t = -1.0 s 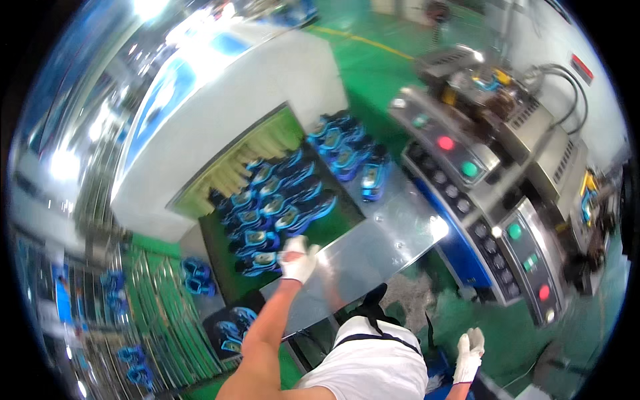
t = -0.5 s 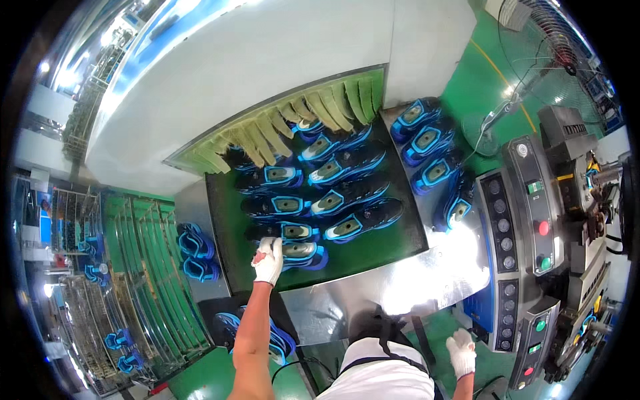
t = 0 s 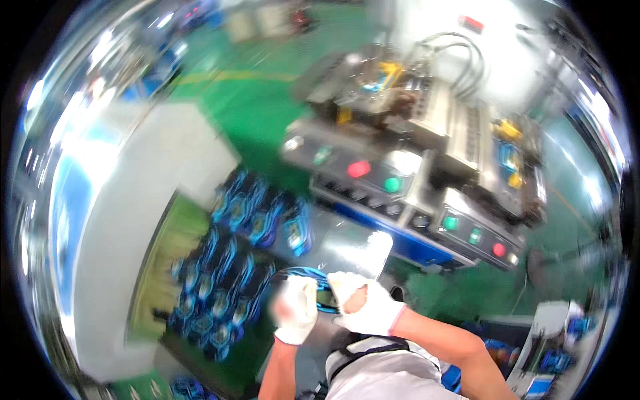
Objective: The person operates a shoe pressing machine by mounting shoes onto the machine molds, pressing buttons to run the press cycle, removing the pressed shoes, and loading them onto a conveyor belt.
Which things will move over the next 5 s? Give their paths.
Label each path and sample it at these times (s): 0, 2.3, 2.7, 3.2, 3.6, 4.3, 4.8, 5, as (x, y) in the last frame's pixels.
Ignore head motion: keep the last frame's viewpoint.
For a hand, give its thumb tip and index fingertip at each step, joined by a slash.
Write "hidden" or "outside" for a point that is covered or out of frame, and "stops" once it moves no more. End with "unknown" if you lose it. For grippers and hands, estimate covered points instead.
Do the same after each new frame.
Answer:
black and blue sneaker: (308, 290) (516, 156) stops
black and blue sneaker: (252, 293) (252, 293) (262, 291) (346, 278) (460, 196) (460, 193) (462, 191) (463, 183)
left hand: (311, 289)/(315, 289) (309, 288)/(289, 279) (274, 298)/(260, 289) (329, 282)/(327, 258) (377, 211)/(367, 190) (355, 227)/(344, 211) (354, 210)/(350, 189) (372, 163)/(377, 142)
right hand: (335, 314)/(334, 283) (439, 243)/(442, 213) (410, 283)/(418, 254) (381, 278)/(348, 279) (473, 237)/(455, 202) (477, 224)/(462, 208) (474, 216)/(469, 205) (477, 213)/(471, 199)

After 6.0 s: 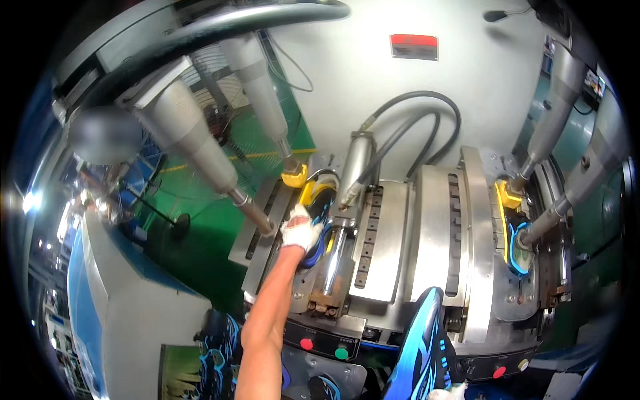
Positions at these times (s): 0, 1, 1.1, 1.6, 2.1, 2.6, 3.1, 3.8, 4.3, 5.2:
black and blue sneaker: (324, 389) (324, 389) (324, 389) (324, 389) (328, 393) outside hidden hidden hidden hidden
black and blue sneaker: (424, 350) (322, 224) (315, 230) (235, 253) stops
black and blue sneaker: (316, 224) outside outside outside outside outside hidden hidden hidden hidden
left hand: (320, 226)/(301, 213) outside outside outside outside outside unknown
right hand: (426, 396)/(430, 375) (331, 208)/(336, 206) (333, 204)/(338, 203) (352, 357)/(345, 334) outside/(341, 399) outside unknown

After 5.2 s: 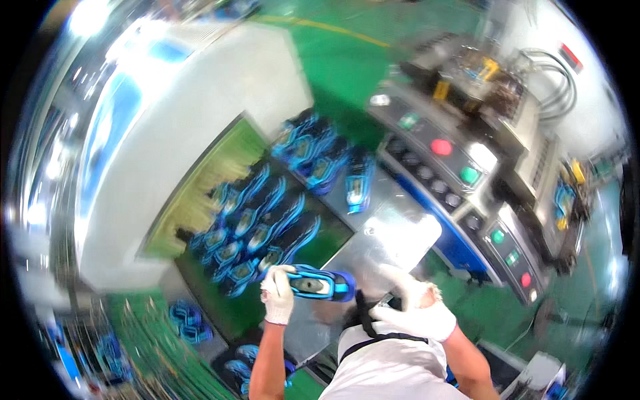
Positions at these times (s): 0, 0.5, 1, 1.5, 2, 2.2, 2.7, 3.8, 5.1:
black and blue sneaker: (565, 200) (565, 200) (553, 198) (517, 213) (379, 243) (371, 247) (379, 235) stops
black and blue sneaker: (312, 284) (531, 285) (532, 326) (577, 212) (561, 200) (570, 194) stops
black and blue sneaker: (290, 243) (290, 243) (290, 243) (290, 243) (290, 243) (290, 243) (292, 246) (530, 200) (523, 184)
left hand: (284, 270)/(293, 272) (567, 241)/(577, 229) (556, 197)/(549, 187) (499, 236)/(482, 216) (384, 264)/(365, 251) (378, 274)/(354, 258) (295, 261)/(289, 247) (438, 195)/(434, 167) (450, 94)/(452, 79)
right hand: (382, 312)/(390, 269) (528, 291)/(531, 274) (513, 346)/(514, 346) (575, 214)/(569, 221) (560, 193)/(567, 192) (520, 208)/(538, 193) (459, 283)/(477, 251) (528, 248)/(521, 214) (517, 235)/(513, 220)

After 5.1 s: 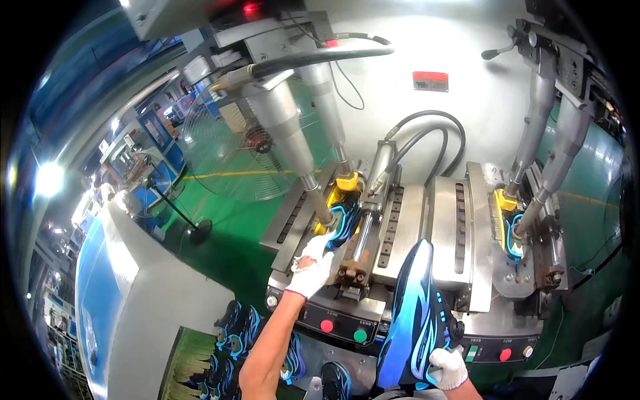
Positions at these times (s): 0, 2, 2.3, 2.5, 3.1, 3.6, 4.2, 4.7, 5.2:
black and blue sneaker: (342, 222) outside outside outside outside stops
black and blue sneaker: (417, 318) (361, 211) (345, 192) stops
black and blue sneaker: outside outside outside outside outside outside (457, 378) (516, 361) (517, 345)
left hand: (331, 257)/(328, 240) outside outside outside outside (234, 398)/(247, 399) (458, 339)/(481, 310) (493, 268)/(487, 247) (490, 265)/(482, 241)
right hand: (432, 358)/(424, 346) (347, 210)/(348, 209) (379, 303)/(365, 279) (375, 300)/(370, 271) (351, 382)/(346, 355) outside/(300, 398) (450, 392)/(453, 376) (496, 390)/(492, 387) (495, 377)/(487, 384)

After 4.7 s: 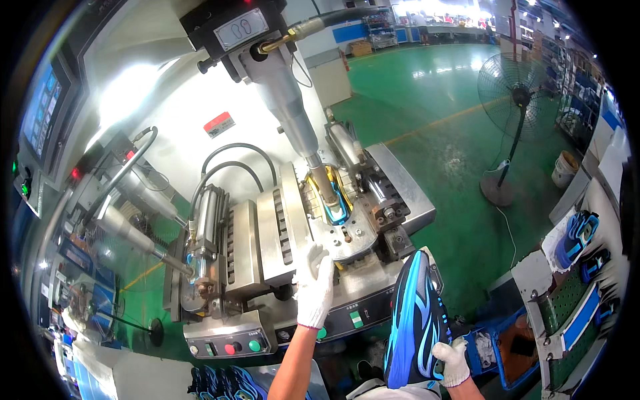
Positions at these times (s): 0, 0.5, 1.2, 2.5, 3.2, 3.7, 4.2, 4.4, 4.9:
black and blue sneaker: (333, 200) (333, 200) (337, 217) outside outside stops
black and blue sneaker: (418, 322) (407, 308) (414, 297) (356, 199) (341, 197) stops
black and blue sneaker: outside outside outside outside outside outside (270, 365) (280, 331) (282, 323)
left hand: (328, 261)/(313, 246) (326, 258)/(310, 242) (340, 220)/(322, 218) outside outside outside (232, 374)/(213, 361) (221, 340)/(204, 329) (217, 352)/(205, 343)
right hand: (431, 349)/(430, 345) (419, 339)/(420, 347) (421, 335)/(430, 321) (350, 191)/(360, 182) (349, 334)/(329, 309) outside (312, 381)/(297, 359) (318, 355)/(304, 325) (328, 341)/(314, 324)

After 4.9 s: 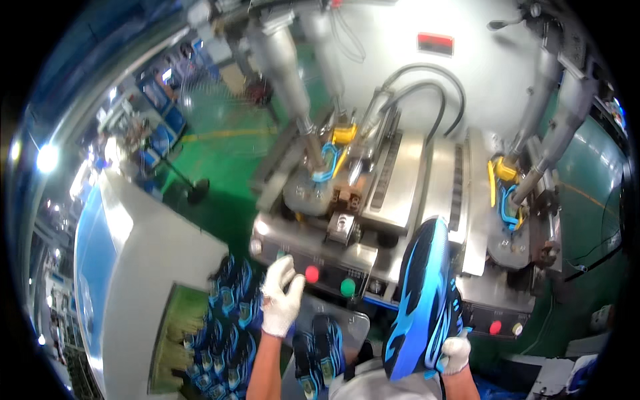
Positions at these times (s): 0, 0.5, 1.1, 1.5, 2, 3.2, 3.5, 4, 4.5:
black and blue sneaker: (306, 364) (306, 364) (306, 364) (306, 364) (306, 364) (306, 364) (306, 364) (306, 356) (346, 379)
black and blue sneaker: (327, 162) (327, 162) (327, 162) (327, 162) (335, 166) (266, 372) (273, 377) (265, 385) (299, 375)
black and blue sneaker: (423, 300) (442, 295) (414, 285) (416, 286) (423, 288) (350, 171) (345, 159) stops
left hand: (300, 278)/(290, 260) (272, 338)/(263, 327) (307, 243)/(305, 224) (326, 199)/(323, 180) (342, 168)/(328, 153) (292, 383)/(266, 381) (303, 382)/(285, 382) (285, 397)/(274, 394) (308, 388)/(290, 370)
right hand: (447, 340)/(437, 312) (467, 340)/(462, 348) (432, 332)/(429, 293) (423, 327)/(424, 305) (424, 338)/(426, 331) (336, 164)/(339, 164) (330, 264)/(331, 229) (312, 370)/(324, 344) outside/(370, 382)

